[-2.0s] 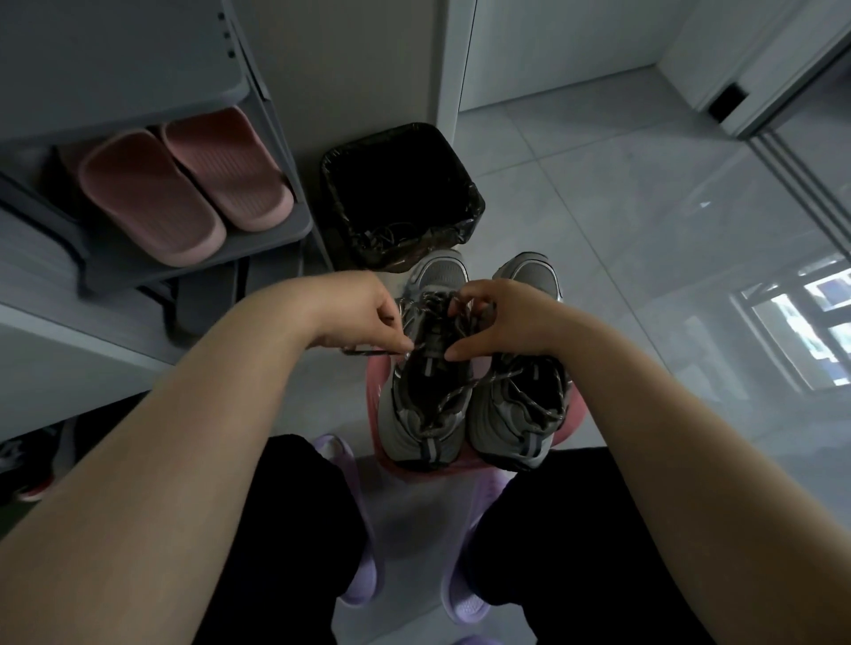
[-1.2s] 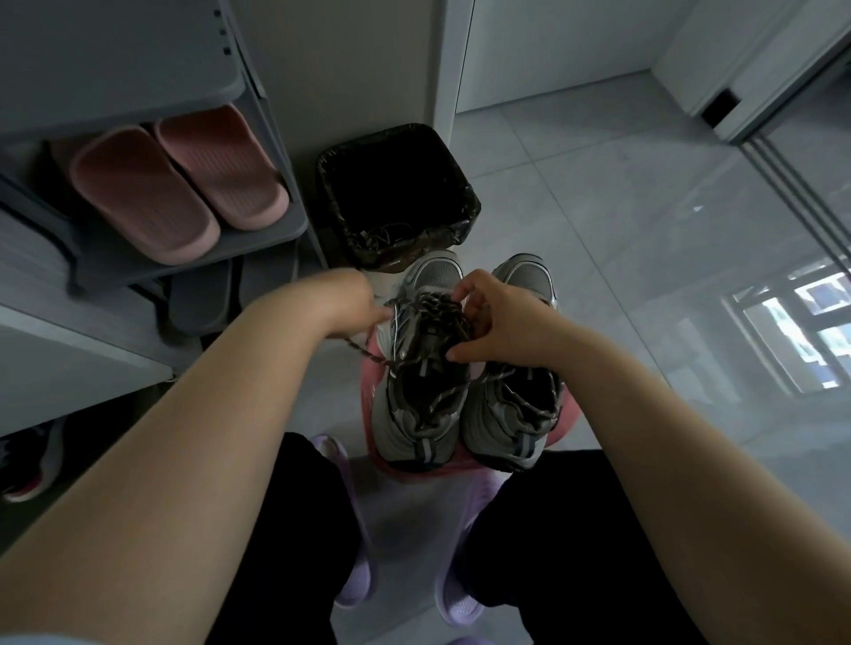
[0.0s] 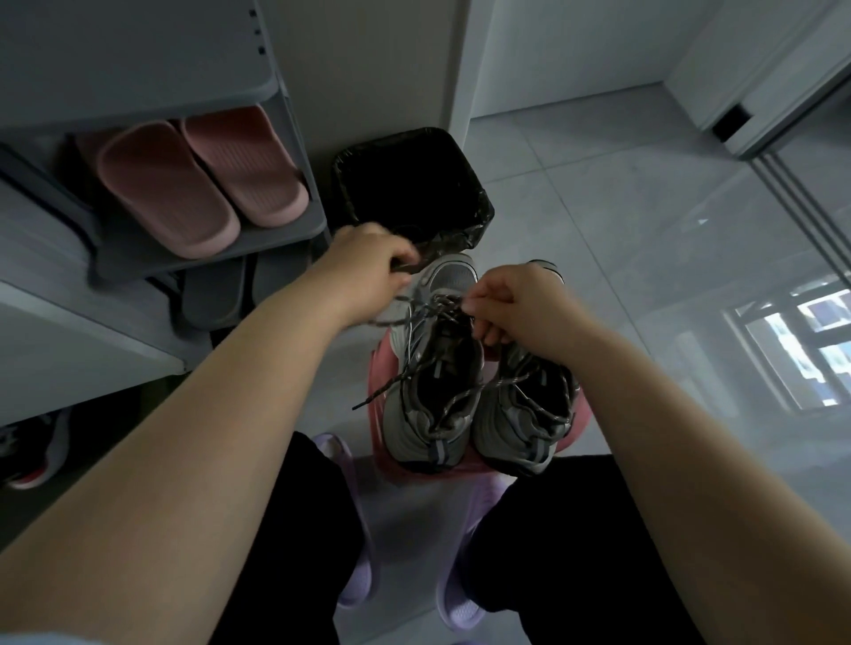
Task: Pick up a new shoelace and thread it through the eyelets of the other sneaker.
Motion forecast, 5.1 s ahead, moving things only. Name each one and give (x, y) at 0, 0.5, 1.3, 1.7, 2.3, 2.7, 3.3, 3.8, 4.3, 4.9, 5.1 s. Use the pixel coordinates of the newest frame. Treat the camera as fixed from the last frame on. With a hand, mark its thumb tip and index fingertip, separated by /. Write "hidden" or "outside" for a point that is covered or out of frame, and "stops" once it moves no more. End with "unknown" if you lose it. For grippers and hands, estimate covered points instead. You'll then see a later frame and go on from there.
dark speckled shoelace: (431, 319) (425, 322) (432, 322) (434, 321) (438, 320) (437, 319) (448, 307) (468, 313) (456, 313) (470, 319) (475, 321)
left hand: (413, 272)/(419, 263) (419, 304)/(426, 306) (429, 316)/(424, 325) (426, 315)/(423, 322) (430, 323)/(430, 326) (449, 316)/(430, 323) (442, 348)/(432, 276) (444, 346)/(421, 331) (416, 295)/(408, 306) (477, 338)/(476, 329) (483, 337)/(478, 326)
right hand: (462, 304)/(459, 312) (424, 315)/(445, 341) (435, 332)/(434, 320) (434, 332)/(433, 319) (443, 333)/(435, 321) (442, 330)/(432, 324) (520, 252)/(522, 267) (648, 183)/(656, 195) (497, 341)/(492, 334) (479, 330)/(473, 331) (491, 338)/(491, 322)

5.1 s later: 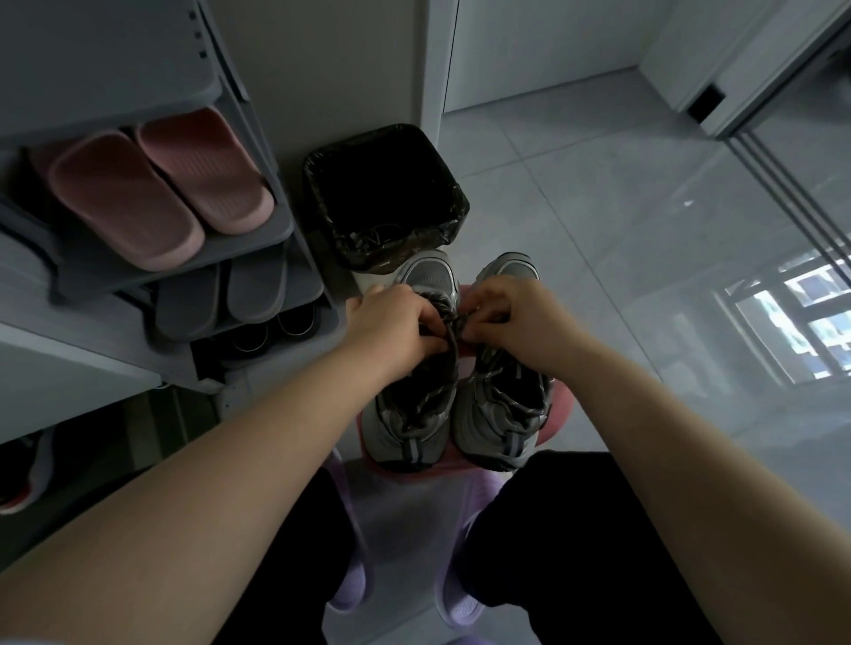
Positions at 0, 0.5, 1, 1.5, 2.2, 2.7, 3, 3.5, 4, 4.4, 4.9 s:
dark speckled shoelace: (445, 318) (442, 319) (420, 318) (414, 326) (400, 296) (404, 314) (402, 329) (404, 323) (407, 323) (411, 320) (413, 320)
left hand: (454, 333)/(450, 323) (441, 330)/(441, 325) (419, 300)/(427, 317) (369, 315)/(377, 305) (397, 263)/(407, 272) (389, 264)/(393, 238) (412, 297)/(420, 288) (405, 319)/(397, 328) (409, 322)/(397, 330) (415, 317)/(413, 312) (408, 326)/(411, 308)
right hand: (462, 334)/(459, 318) (425, 348)/(446, 299) (434, 352)/(443, 311) (442, 352)/(440, 307) (412, 307)/(389, 306) (431, 298)/(413, 296) (407, 303)/(410, 317) (411, 331)/(401, 336) (410, 333)/(402, 338) (419, 337)/(399, 344) (407, 334)/(406, 333)

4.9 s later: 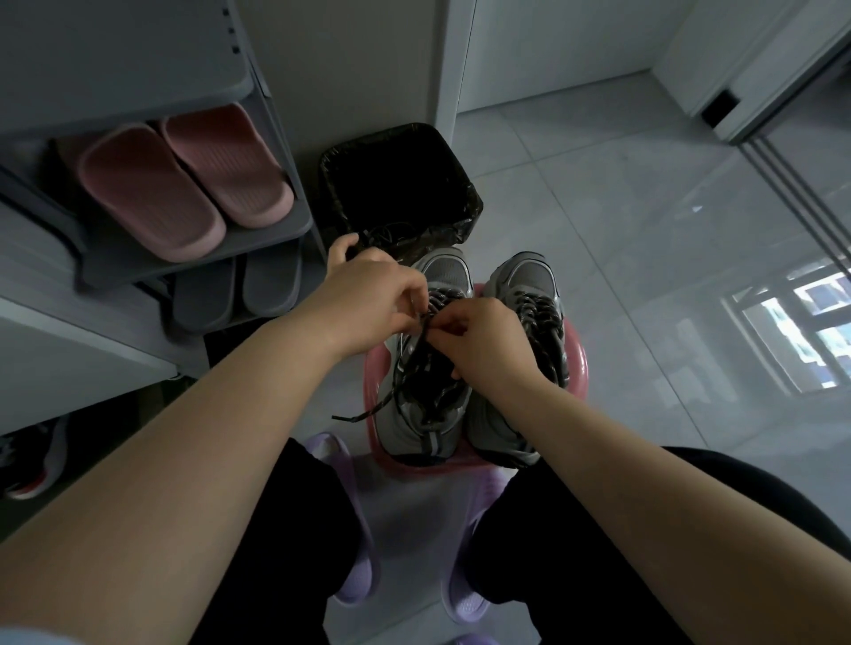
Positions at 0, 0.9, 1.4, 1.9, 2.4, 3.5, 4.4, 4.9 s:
left hand: (426, 321)/(429, 304) (429, 329)/(433, 289) (412, 321)/(417, 300) (426, 364)/(404, 324) (399, 378)/(387, 357) (420, 361)/(427, 356) (414, 315)/(413, 322) (427, 297)/(427, 302)
right hand: (425, 330)/(424, 329) (437, 321)/(434, 323) (465, 299)/(478, 302) (482, 313)/(485, 318) (488, 371)/(480, 360) (443, 385)/(438, 380) (460, 322)/(460, 333) (460, 303)/(465, 309)

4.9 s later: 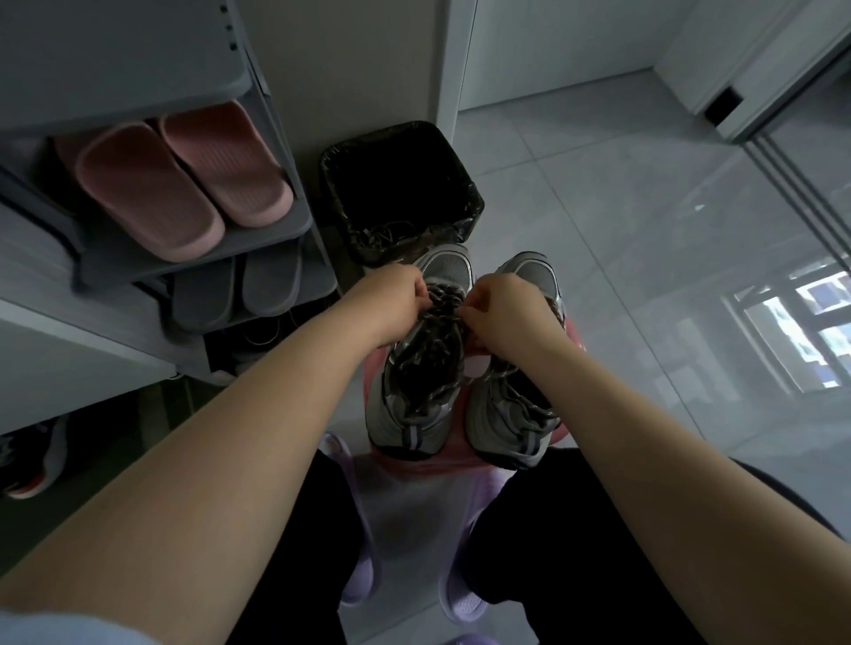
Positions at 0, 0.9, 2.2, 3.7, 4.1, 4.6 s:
left hand: (428, 297)/(428, 302) (431, 287)/(420, 296) (426, 282)/(425, 285) (423, 286)/(424, 284) (416, 292)/(411, 296) (430, 300)/(427, 302)
right hand: (461, 304)/(466, 310) (456, 295)/(469, 310) (459, 274)/(458, 277) (453, 291)/(459, 297) (461, 294)/(463, 301) (453, 297)/(461, 305)

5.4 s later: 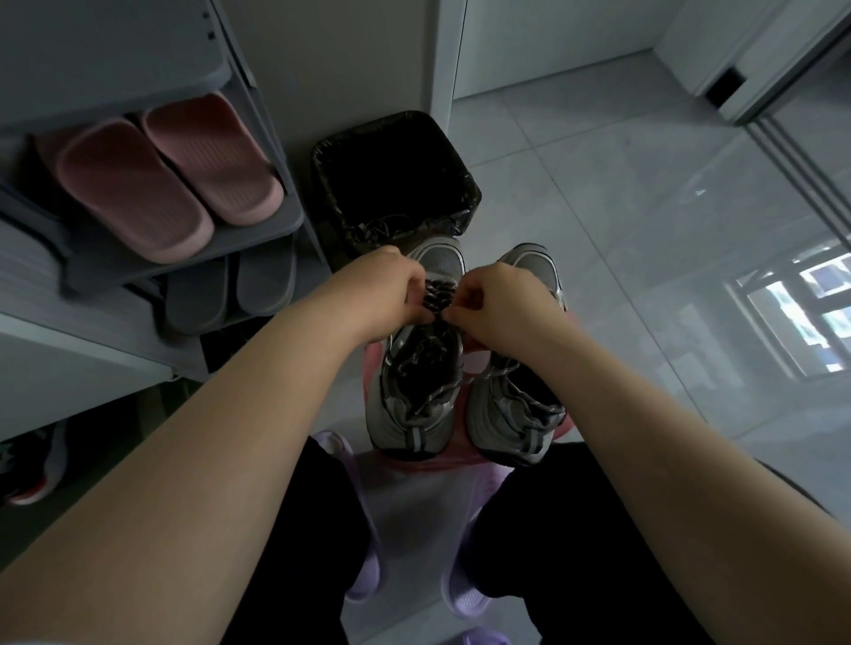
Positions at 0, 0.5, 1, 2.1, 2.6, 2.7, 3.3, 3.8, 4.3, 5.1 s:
gray sneaker: (418, 354) (417, 359) (421, 367) (461, 404) stops
gray sneaker: (513, 372) (513, 372) (513, 372) (513, 372) (535, 368) stops
dark speckled shoelace: (512, 361) (512, 361) (512, 361) (512, 361) (542, 315) (538, 315) (531, 311) (536, 312) stops
left hand: (435, 312)/(423, 303) (422, 302)/(415, 297) (425, 332)/(424, 326) (520, 304)/(518, 286) (528, 288)/(528, 283) (531, 290)/(524, 275) (519, 279)/(527, 281) (511, 275)/(517, 275) (523, 287)/(525, 286) (535, 297)/(527, 298)
right hand: (442, 308)/(455, 312) (454, 308)/(464, 305) (444, 344)/(440, 339) (569, 336)/(565, 307) (561, 346)/(559, 296) (559, 332)/(553, 302) (551, 297)/(545, 295) (554, 288)/(552, 291) (552, 296)/(543, 300) (554, 307)/(547, 309)

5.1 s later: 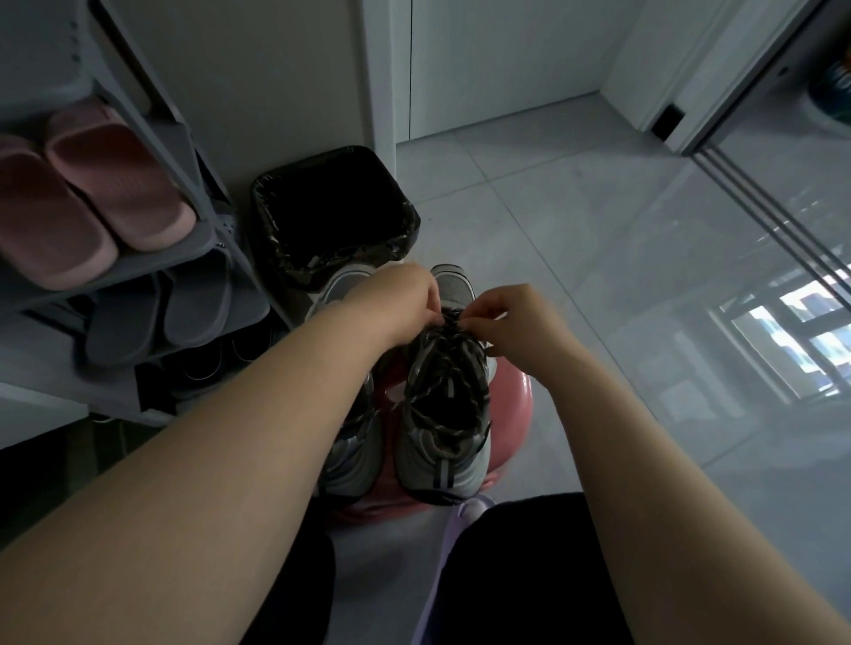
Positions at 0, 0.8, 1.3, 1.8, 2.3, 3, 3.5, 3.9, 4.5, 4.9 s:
gray sneaker: (445, 388) (446, 388) (445, 389) (445, 389) (444, 393) (446, 399) (448, 406) (445, 408) stops
dark speckled shoelace: (451, 330) (451, 329) (450, 333) (451, 332) (452, 346) (447, 348) (447, 362) (452, 369) stops
left hand: (446, 312)/(439, 314) (442, 309)/(428, 319) (448, 322)/(443, 320) (434, 330)/(426, 331) (444, 351)/(455, 335) (447, 370)/(446, 365) (431, 377)/(423, 358) (443, 380)/(441, 376) (436, 395)/(450, 388) (417, 410)/(435, 384)
right hand: (465, 322)/(458, 324) (470, 321)/(478, 334) (455, 328)/(458, 327) (476, 332)/(484, 342) (458, 360)/(443, 343) (453, 357)/(451, 350) (457, 378)/(459, 368) (433, 447)/(449, 429) (449, 450)/(440, 405) (437, 424)/(432, 415)

